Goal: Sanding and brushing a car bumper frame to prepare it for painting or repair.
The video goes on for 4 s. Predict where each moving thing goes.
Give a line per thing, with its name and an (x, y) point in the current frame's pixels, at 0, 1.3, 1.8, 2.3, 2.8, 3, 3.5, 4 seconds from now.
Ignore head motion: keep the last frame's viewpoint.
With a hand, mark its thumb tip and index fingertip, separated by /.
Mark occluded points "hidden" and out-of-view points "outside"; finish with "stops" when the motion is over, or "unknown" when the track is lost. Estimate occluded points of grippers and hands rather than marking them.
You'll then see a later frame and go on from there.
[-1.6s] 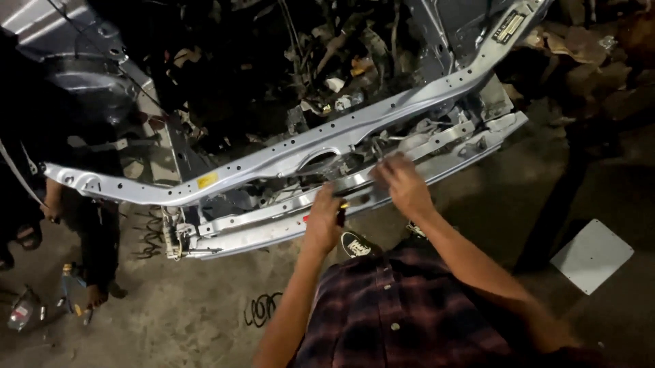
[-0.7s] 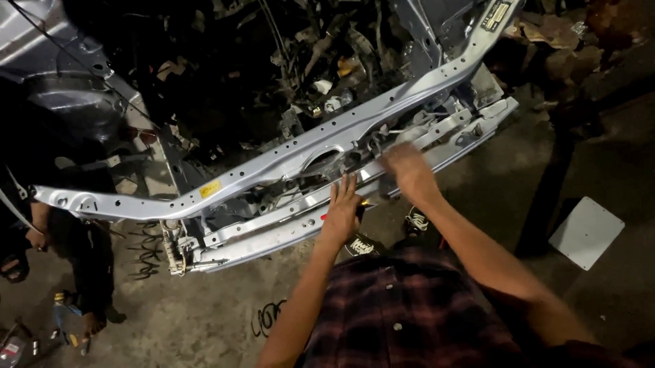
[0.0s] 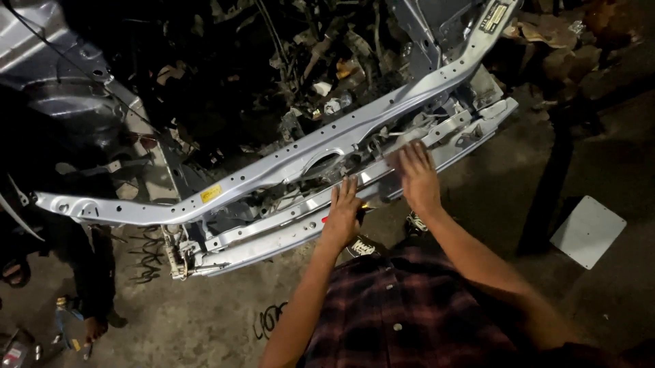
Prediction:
brown sandpaper piece: (401, 157) (378, 173) (383, 174) (344, 188) (331, 196) (320, 198) (311, 204) (298, 209)
paintbrush with yellow, red-tipped handle: (361, 205) (341, 222) (335, 222) (289, 243) (286, 250) (284, 251) (271, 256) (267, 255)
left hand: (357, 223)/(365, 207) (347, 229)/(345, 220) (335, 235)/(335, 221) (286, 253)/(292, 243) (281, 259)/(290, 246) (279, 262)/(288, 250) (266, 266)/(275, 255) (262, 264)/(272, 253)
right hand: (405, 169)/(400, 149) (381, 179)/(366, 169) (387, 185)/(374, 168) (348, 200)/(339, 181) (334, 211)/(327, 190) (317, 202)/(309, 188) (311, 209)/(301, 194) (301, 213)/(290, 200)

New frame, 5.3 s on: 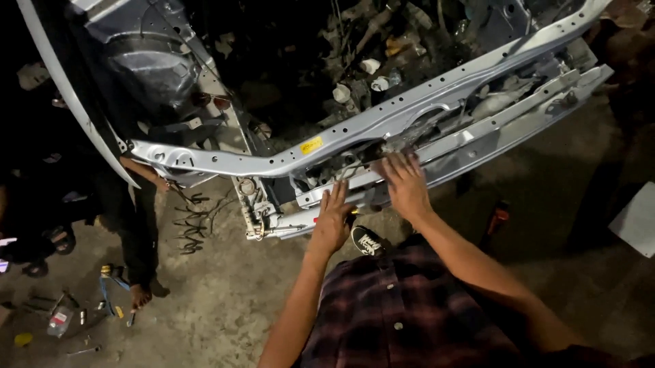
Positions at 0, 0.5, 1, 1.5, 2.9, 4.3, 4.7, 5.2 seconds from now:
brown sandpaper piece: (389, 166) (385, 168) (382, 170) (356, 180) (347, 184) (355, 178) (399, 165) (410, 157)
paintbrush with yellow, red-tipped handle: (351, 213) (352, 215) (338, 222) (317, 230) (300, 223) (330, 215) (350, 216) (362, 208)
left hand: (356, 219)/(358, 210) (354, 222)/(356, 213) (341, 229)/(339, 221) (314, 242)/(319, 230) (295, 234)/(302, 225) (327, 225)/(330, 214) (351, 224)/(349, 213) (360, 222)/(358, 209)
right hand: (388, 181)/(381, 159) (386, 180)/(376, 165) (375, 179)/(370, 167) (354, 194)/(345, 178) (342, 201)/(337, 183) (355, 202)/(341, 184) (390, 184)/(388, 158) (407, 172)/(397, 163)

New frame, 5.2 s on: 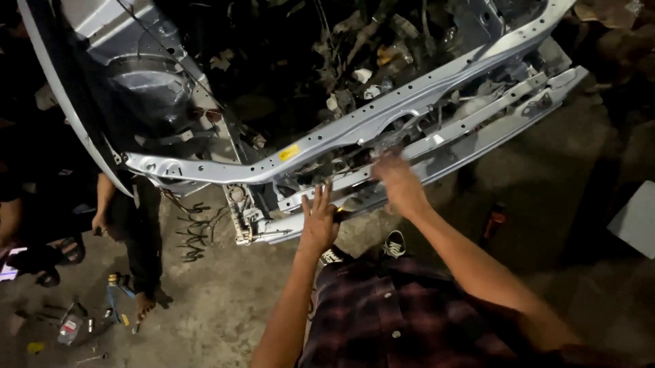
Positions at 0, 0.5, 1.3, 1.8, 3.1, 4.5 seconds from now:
brown sandpaper piece: (385, 162) (392, 157) (388, 161) (389, 160) (408, 154) (420, 150)
paintbrush with yellow, red-tipped handle: (339, 212) (345, 210) (347, 210) (347, 211) (347, 211) (371, 195)
left hand: (337, 224)/(335, 212) (347, 222)/(340, 213) (350, 221)/(342, 214) (351, 221)/(341, 215) (352, 223)/(344, 215) (372, 212)/(368, 200)
right hand: (382, 176)/(373, 168) (398, 180)/(385, 168) (397, 188)/(380, 170) (401, 192)/(382, 169) (405, 163)/(398, 152) (416, 163)/(410, 143)

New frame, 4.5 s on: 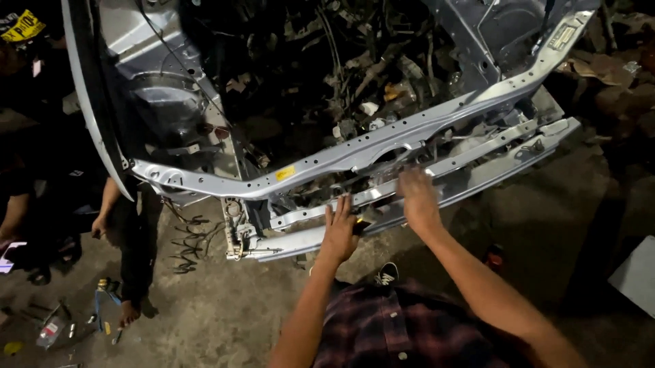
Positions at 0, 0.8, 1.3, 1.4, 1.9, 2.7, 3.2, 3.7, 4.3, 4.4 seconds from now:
brown sandpaper piece: (409, 180) (410, 179) (393, 185) (409, 180) (411, 177) (389, 184) (374, 192) (415, 179) (436, 170) (448, 165)
paintbrush with yellow, red-tipped handle: (358, 220) (357, 219) (358, 219) (357, 219) (357, 219) (356, 220) (351, 225) (387, 213) (422, 200) (424, 198)
left hand: (358, 236)/(356, 224) (356, 232)/(354, 223) (356, 232)/(355, 224) (356, 235)/(354, 222) (356, 233)/(355, 222) (353, 233)/(350, 223) (352, 232)/(347, 223) (383, 233)/(385, 213) (427, 215)/(418, 200) (427, 214)/(420, 199)
right hand: (405, 192)/(401, 173) (410, 187)/(401, 174) (391, 194)/(382, 184) (407, 195)/(401, 173) (407, 193)/(405, 169) (388, 192)/(383, 184) (380, 209)/(365, 190) (420, 206)/(404, 175) (443, 189)/(426, 171) (453, 173)/(438, 160)

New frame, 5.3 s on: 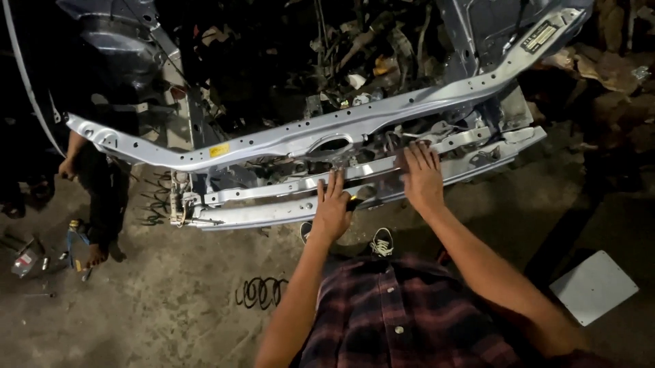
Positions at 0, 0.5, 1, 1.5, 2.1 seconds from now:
brown sandpaper piece: (411, 158) (403, 162) (386, 164) (408, 160) (407, 163)
right hand: (407, 174)/(405, 147) (402, 168)/(391, 154) (398, 191)/(378, 172) (407, 171)/(399, 154) (401, 166)/(394, 176)

